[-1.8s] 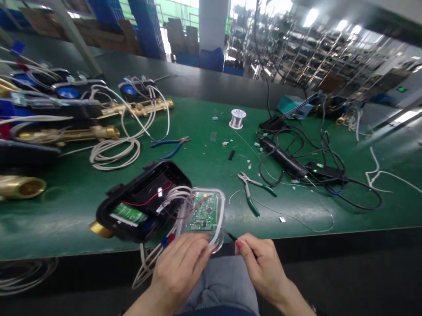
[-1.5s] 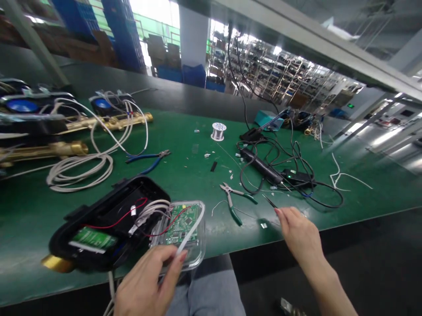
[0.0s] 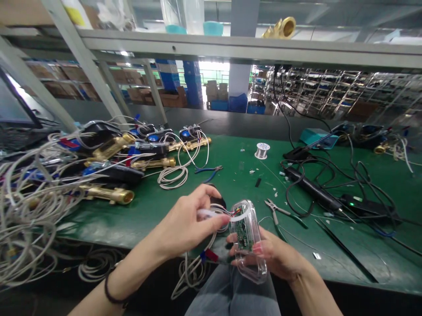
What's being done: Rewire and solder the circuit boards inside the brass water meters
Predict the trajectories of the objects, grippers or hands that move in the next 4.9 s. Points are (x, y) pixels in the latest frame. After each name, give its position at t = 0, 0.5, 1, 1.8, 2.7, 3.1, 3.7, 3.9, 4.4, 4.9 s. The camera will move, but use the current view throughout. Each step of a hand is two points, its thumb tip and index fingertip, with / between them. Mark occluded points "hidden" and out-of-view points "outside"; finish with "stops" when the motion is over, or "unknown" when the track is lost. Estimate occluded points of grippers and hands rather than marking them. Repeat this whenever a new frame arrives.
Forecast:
brass water meter with black housing: (210, 219) (210, 219) (210, 219) (210, 219) (210, 219) (210, 219) (210, 219) (210, 219) (210, 219) (195, 218)
clear plastic cover with green circuit board: (249, 240) (226, 243) (233, 249) (241, 242) (235, 236) (236, 234) (229, 249) stops
white rubber gasket: (223, 213) (221, 216) (233, 212) (207, 206) (204, 220) (195, 224) (206, 216) (205, 216) (198, 217) (193, 217)
left hand: (225, 213)/(219, 205) (232, 215)/(232, 229) (230, 206)/(229, 219) (196, 195)/(198, 204) (197, 229)/(197, 236) (183, 230)/(186, 236) (203, 220)/(207, 218) (211, 228)/(211, 219) (185, 225)/(181, 217) (176, 218)/(172, 206)
right hand: (256, 251)/(236, 224) (240, 223)/(235, 198) (243, 232)/(231, 210) (256, 220)/(238, 203) (245, 213)/(235, 200) (242, 213)/(239, 202) (233, 214)/(233, 197) (228, 202)/(226, 206) (224, 198)/(226, 210) (218, 197)/(220, 203)

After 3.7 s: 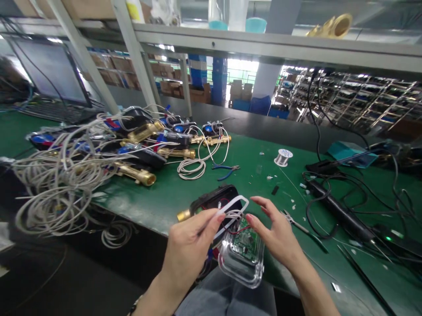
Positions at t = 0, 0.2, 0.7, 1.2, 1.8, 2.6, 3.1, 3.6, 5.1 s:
brass water meter with black housing: (212, 207) (212, 207) (212, 207) (212, 213) (222, 211) (224, 213) (220, 213) stops
white rubber gasket: (228, 215) (226, 214) (218, 213) (212, 213) (221, 211) (222, 212) (222, 211) (222, 212) (219, 212)
left hand: (221, 217)/(224, 216) (228, 227)/(228, 218) (203, 218)/(200, 209) (195, 209)/(192, 196) (201, 203)/(208, 195) (215, 195)/(216, 194) (214, 263)/(212, 266) (225, 291)/(239, 284) (238, 280)/(243, 267)
right hand: (249, 218)/(251, 200) (245, 204)/(242, 207) (241, 199)/(240, 211) (235, 196)/(235, 203) (242, 189)/(243, 193) (240, 188)/(239, 190) (250, 211)/(250, 218) (247, 210)/(250, 216) (258, 277)/(292, 244)

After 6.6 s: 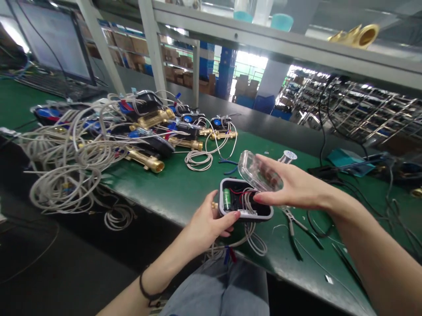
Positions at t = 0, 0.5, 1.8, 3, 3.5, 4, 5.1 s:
brass water meter with black housing: (244, 202) (245, 203) (243, 222) (253, 232) (253, 231) (252, 230) (243, 200)
clear plastic cover with green circuit board: (260, 172) (246, 176) (270, 244) hidden hidden (272, 242) (248, 166)
white rubber gasket: (246, 199) (245, 199) (245, 212) hidden hidden hidden (246, 195)
left hand: (239, 211)/(223, 192) (226, 179)/(232, 179) (232, 220)/(240, 205) (239, 238)/(246, 216) (240, 239)/(248, 220) (238, 234)/(246, 216) (237, 174)/(238, 176)
right hand: (257, 195)/(253, 157) (253, 186)/(241, 174) (269, 265)/(259, 243) unknown

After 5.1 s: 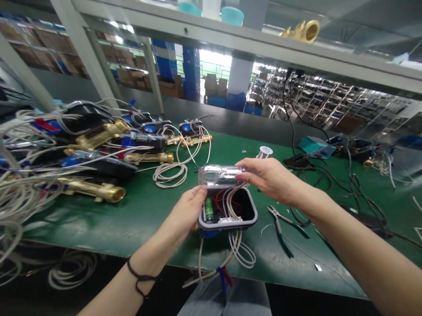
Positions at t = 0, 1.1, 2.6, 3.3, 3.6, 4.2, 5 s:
brass water meter with black housing: (227, 211) (226, 206) (232, 238) (234, 241) (231, 235) (229, 213) (230, 207)
clear plastic cover with green circuit board: (223, 176) (226, 182) hidden hidden (247, 260) (226, 183) (230, 176)
left hand: (213, 187)/(216, 188) (216, 215)/(208, 175) (219, 256)/(229, 235) (226, 267)/(234, 246) (218, 250)/(228, 231) (227, 236)/(216, 171) (220, 224)/(219, 169)
right hand: (238, 176)/(233, 175) (238, 185)/(234, 181) unknown

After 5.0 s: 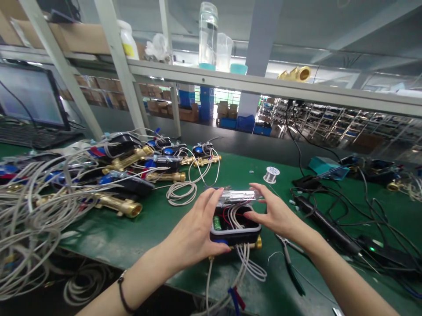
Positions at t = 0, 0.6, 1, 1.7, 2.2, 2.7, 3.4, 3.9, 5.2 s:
brass water meter with black housing: (234, 226) (235, 225) (232, 227) (233, 232) (216, 244) (217, 253) (221, 248) (219, 242) (214, 246)
clear plastic cover with green circuit board: (235, 197) (235, 198) (233, 209) (240, 212) (224, 256) (223, 276) (225, 274) (223, 267) (232, 235)
left hand: (224, 244)/(224, 190) (221, 252)/(226, 192) (219, 237)/(222, 206) (229, 211)/(220, 223) (223, 244)/(215, 238) (212, 246)/(209, 230) (208, 226)/(213, 235) (207, 223)/(211, 232) unknown
right hand: (251, 214)/(250, 186) (247, 237)/(253, 192) (253, 229)/(248, 206) (242, 234)/(250, 222) (243, 246)/(233, 235) (226, 220)/(227, 237) (226, 221)/(227, 237) (224, 217)/(224, 229) (237, 208)/(236, 206)

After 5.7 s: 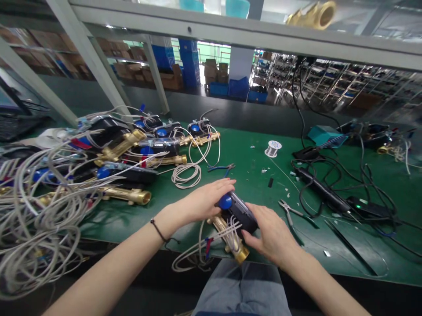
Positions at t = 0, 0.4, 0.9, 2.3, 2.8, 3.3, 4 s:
brass water meter with black housing: (232, 224) (228, 222) (229, 222) (217, 209) (225, 221) (249, 212) (231, 217)
clear plastic cover with green circuit board: (243, 207) (228, 200) (228, 200) (214, 191) (217, 197) (223, 213) (232, 235)
left hand: (218, 210)/(235, 194) (216, 225)/(211, 212) (219, 225)/(218, 204) (212, 204)/(206, 202) (218, 215)/(209, 212) (236, 264)/(251, 267) (216, 266)/(218, 262)
right hand: (247, 232)/(244, 209) (259, 207)/(254, 199) (241, 252)/(237, 254) (260, 216)/(250, 214) (248, 223)/(234, 230) (249, 218)/(257, 222) (233, 209)/(234, 207)

